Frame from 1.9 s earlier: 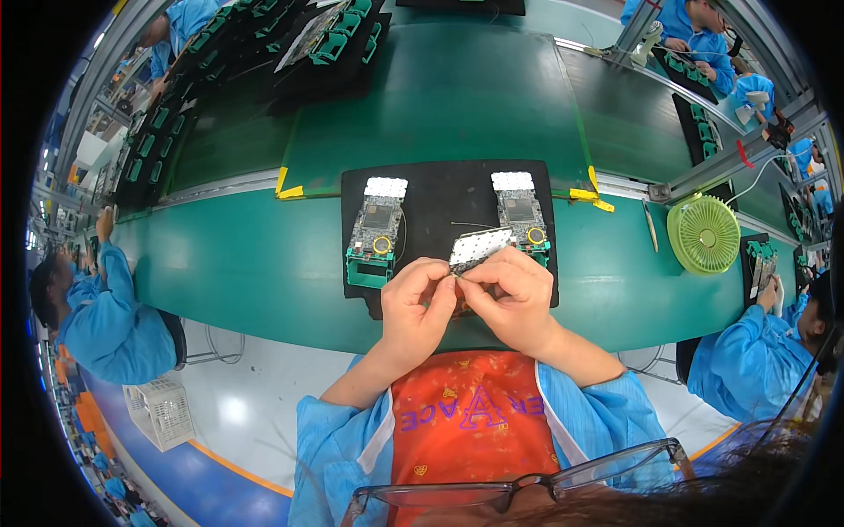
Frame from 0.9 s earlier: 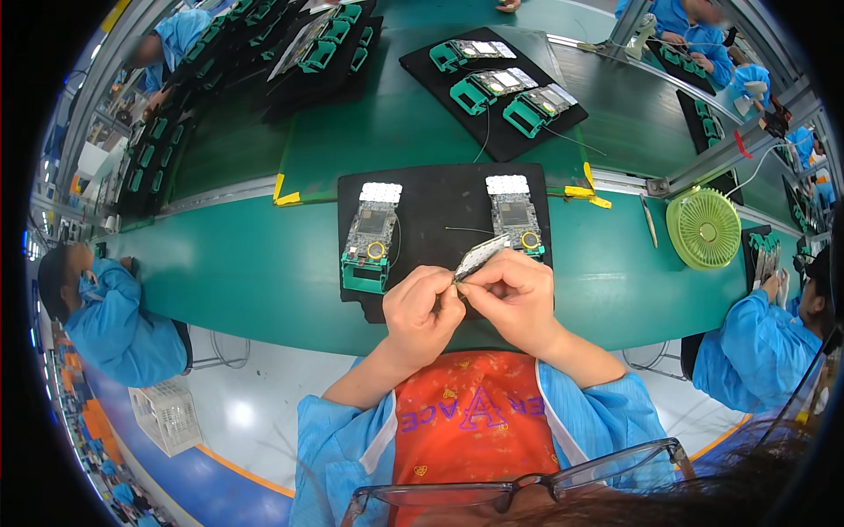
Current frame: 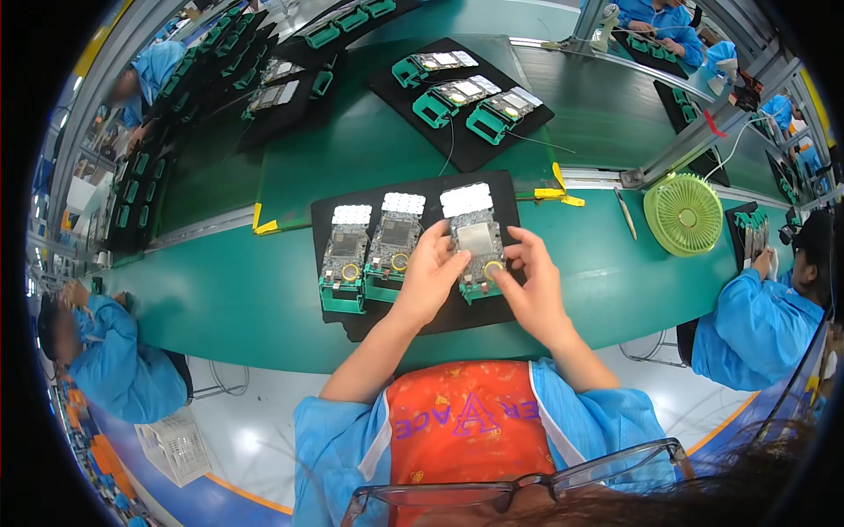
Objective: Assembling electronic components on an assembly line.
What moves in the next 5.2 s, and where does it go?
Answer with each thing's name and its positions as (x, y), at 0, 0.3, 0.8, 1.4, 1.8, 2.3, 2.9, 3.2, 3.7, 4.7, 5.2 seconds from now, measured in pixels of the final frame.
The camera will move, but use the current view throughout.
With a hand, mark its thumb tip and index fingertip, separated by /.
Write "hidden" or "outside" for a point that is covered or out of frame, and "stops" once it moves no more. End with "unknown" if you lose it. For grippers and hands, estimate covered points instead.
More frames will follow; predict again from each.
black foam tray: (422, 253) (422, 253) (422, 253) (422, 253) (422, 253) (422, 253) (422, 253) (422, 253) (427, 266) (608, 91) (604, 109)
circuit board with green bracket: (346, 257) (346, 257) (346, 257) (346, 257) (346, 257) (346, 257) (346, 257) (346, 257) (351, 274) (580, 47) (593, 69)
circuit board with green bracket: (394, 244) (394, 244) (394, 244) (394, 244) (394, 244) (394, 244) (394, 244) (394, 244) (402, 262) (600, 65) (606, 88)
circuit board with green bracket: (476, 242) (484, 277) (462, 280) (472, 273) (475, 274) (477, 276) (486, 272) (462, 255) (457, 270) (608, 90) (611, 112)
left hand: (460, 253)/(454, 224) (468, 279)/(478, 261) (447, 287)/(452, 273) (447, 287)/(451, 284) (449, 287)/(451, 286) (452, 289)/(452, 286) (461, 278)/(463, 271) (390, 260)/(362, 228) (308, 281)/(299, 265) (386, 260)/(390, 248) (393, 265)/(395, 252)
right hand: (497, 266)/(512, 230) (507, 264)/(502, 259) (516, 248)/(511, 249) (466, 285)/(468, 285) (468, 287)/(473, 287) (468, 289)/(474, 289) (483, 279)/(489, 276) (521, 244)/(533, 220) (527, 261)/(517, 230) (621, 144)/(639, 136) (544, 148)/(567, 133)

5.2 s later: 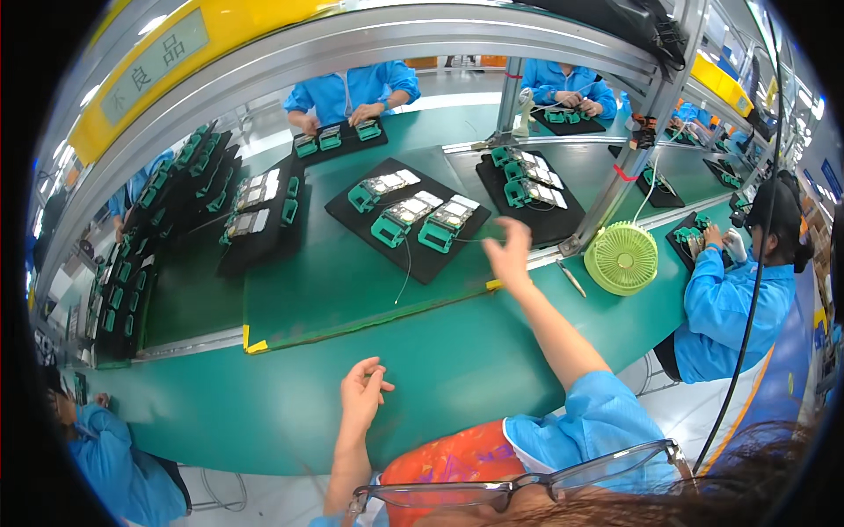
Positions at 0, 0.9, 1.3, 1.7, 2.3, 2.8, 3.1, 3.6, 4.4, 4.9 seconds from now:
black foam tray: (407, 219) (389, 318) (397, 348) stops
circuit board with green bracket: (381, 188) (381, 188) (387, 362) (383, 392) (398, 387) (404, 383) stops
left hand: (379, 370)/(378, 358) (331, 366)/(319, 350) (377, 362)/(351, 340) (373, 396)/(366, 378) (384, 395)/(384, 387) (393, 401)/(393, 395) stops
right hand: (492, 243)/(509, 224) (500, 346)/(489, 336) (529, 336)/(521, 328) (429, 385)/(428, 382) (411, 389)/(409, 388) (402, 397)/(403, 395) (404, 396)/(404, 396) (404, 396)/(407, 395) stops

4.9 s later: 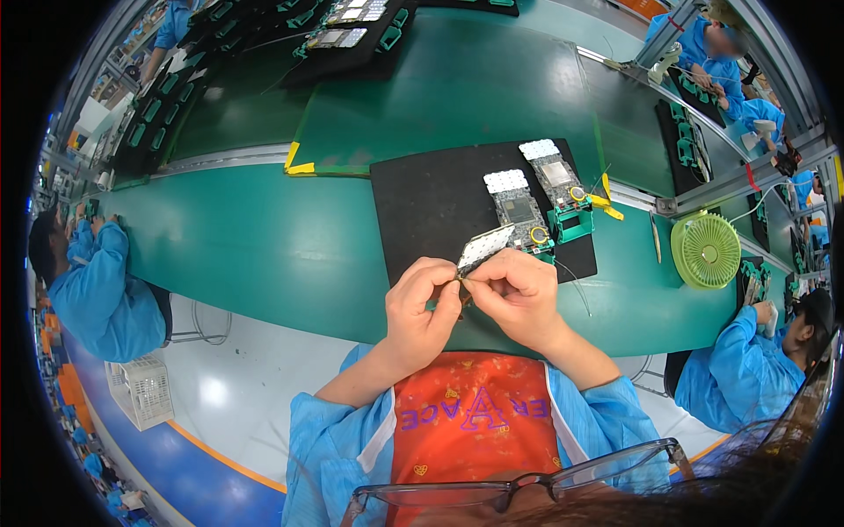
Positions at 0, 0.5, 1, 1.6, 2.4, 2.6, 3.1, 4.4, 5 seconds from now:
circuit board with green bracket: (479, 263) (481, 265) (454, 244) (388, 211) stops
circuit board with green bracket: (518, 215) (518, 215) (518, 215) (480, 233) (467, 261) (477, 264) (493, 263) (494, 266) (503, 267)
left hand: (453, 284)/(455, 276) (454, 283)/(455, 279) (426, 241)/(428, 233) (474, 236)/(452, 199) (445, 262)/(452, 246) (455, 271)/(460, 258) (465, 276)/(468, 268) (465, 281)/(467, 275) (467, 288)/(472, 278)
right hand: (470, 280)/(476, 279) (470, 283)/(477, 282) (492, 260)/(495, 250) (557, 256)/(573, 237) (525, 269)/(537, 267) (519, 267)/(527, 265) (484, 276)/(486, 273) (485, 284)/(488, 279) (485, 287)/(491, 284)

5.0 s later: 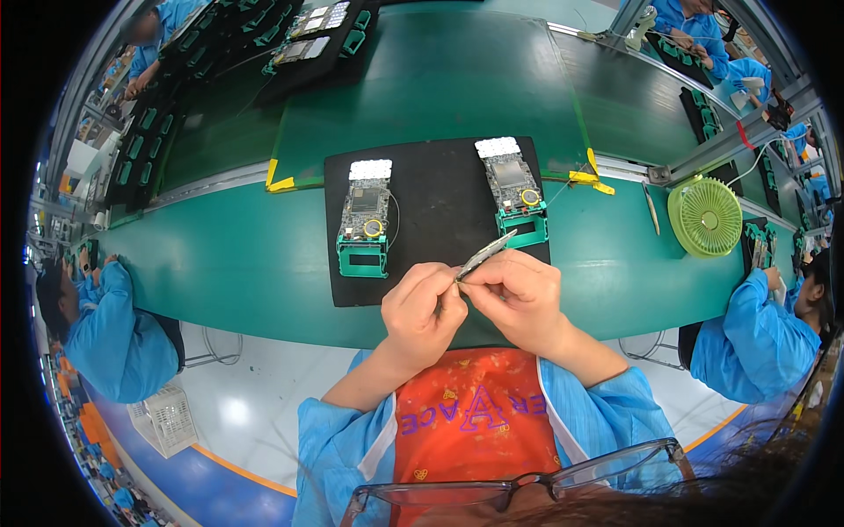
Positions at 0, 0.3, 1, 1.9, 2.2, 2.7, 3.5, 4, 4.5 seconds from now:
circuit board with green bracket: (481, 261) (482, 259) (427, 206) stops
circuit board with green bracket: (513, 190) (513, 190) (507, 193) (488, 248) (498, 245) (501, 249) (510, 249) (520, 251) (493, 229)
left hand: (451, 285)/(453, 275) (453, 283)/(457, 273) (463, 232)/(446, 188) (465, 256)/(470, 243) (470, 262)/(471, 253) (469, 262)/(469, 257) (476, 263)/(476, 258) (480, 270)/(484, 257) (467, 221)/(456, 192)
right hand: (468, 283)/(473, 279) (471, 280)/(475, 276) (521, 209)/(535, 177) (535, 236)/(533, 234) (489, 261)/(494, 262) (488, 264)/(496, 264) (491, 265)/(501, 266) (497, 266)/(504, 268) (533, 230)/(539, 215)

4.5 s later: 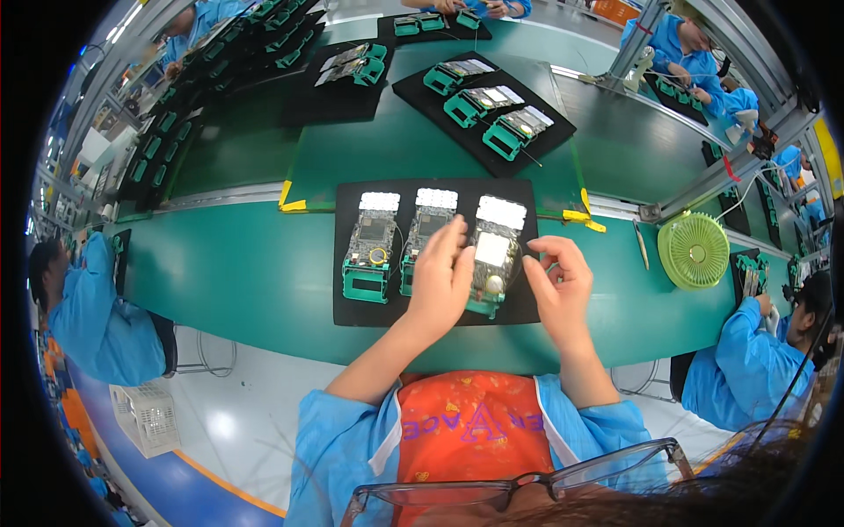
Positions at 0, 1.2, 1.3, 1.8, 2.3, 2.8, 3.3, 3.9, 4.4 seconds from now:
black foam tray: (437, 253) (588, 139) (628, 125) (651, 138) stops
circuit board with green bracket: (371, 245) (538, 84) (585, 68) (636, 98) stops
circuit board with green bracket: (427, 232) (584, 126) (615, 104) (649, 120) stops
circuit board with green bracket: (493, 254) (636, 173) (645, 140) (654, 143) stops
black foam tray: (484, 112) (484, 112) (484, 112) (484, 112) (495, 103) (476, 186) (482, 254) stops
circuit board with green bracket: (456, 75) (456, 75) (456, 75) (456, 75) (463, 71) (439, 151) (435, 255) (444, 295) (444, 279)
circuit board with green bracket: (481, 104) (481, 104) (481, 104) (481, 104) (491, 99) (486, 188) (506, 247) stops
circuit board with green bracket: (517, 130) (517, 130) (517, 130) (517, 130) (519, 126) (537, 215) (556, 250) stops
left hand: (469, 251)/(461, 223) (383, 257)/(402, 243) (410, 264)/(421, 253) (432, 278)/(437, 265) (436, 281)/(440, 267) (397, 266)/(399, 253) (425, 254)/(400, 224) (429, 300)/(436, 277) (423, 281)/(431, 270)
right hand: (529, 262)/(535, 248) (622, 213)/(632, 188) (635, 189)/(649, 174) (619, 168)/(639, 169) (498, 179)/(511, 169) (540, 286)/(543, 282) (598, 309)/(590, 303) (479, 255)/(480, 258) (469, 275)/(470, 274)

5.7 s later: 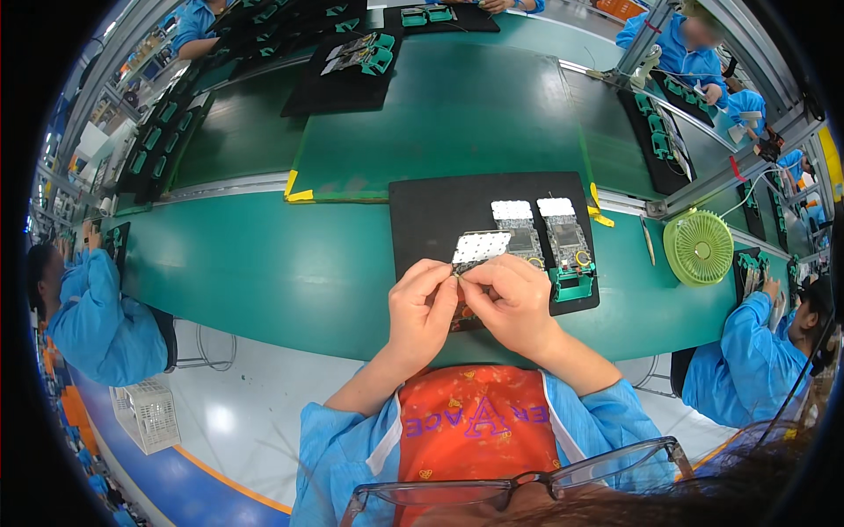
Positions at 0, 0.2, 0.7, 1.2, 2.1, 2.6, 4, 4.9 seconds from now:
circuit board with green bracket: (476, 266) (478, 267) (481, 269) (352, 260) stops
circuit board with green bracket: (518, 237) (518, 237) (518, 237) (518, 237) (416, 272) (421, 284) (467, 276) (414, 258)
circuit board with green bracket: (567, 246) (567, 246) (567, 246) (567, 246) (567, 246) (567, 246) (567, 246) (492, 255)
left hand: (448, 280)/(455, 274) (449, 280)/(455, 276) (452, 286)/(457, 278) (417, 243)/(407, 216) (401, 269)/(391, 235) (408, 286)/(410, 269) (439, 295)/(439, 290) (487, 261)/(458, 219)
right hand: (470, 281)/(474, 279) (469, 282)/(473, 279) (470, 282)/(477, 282) (542, 242)/(557, 219) (482, 328)/(487, 315) (489, 269)/(490, 262) (456, 292)/(460, 291) (539, 268)/(533, 267)

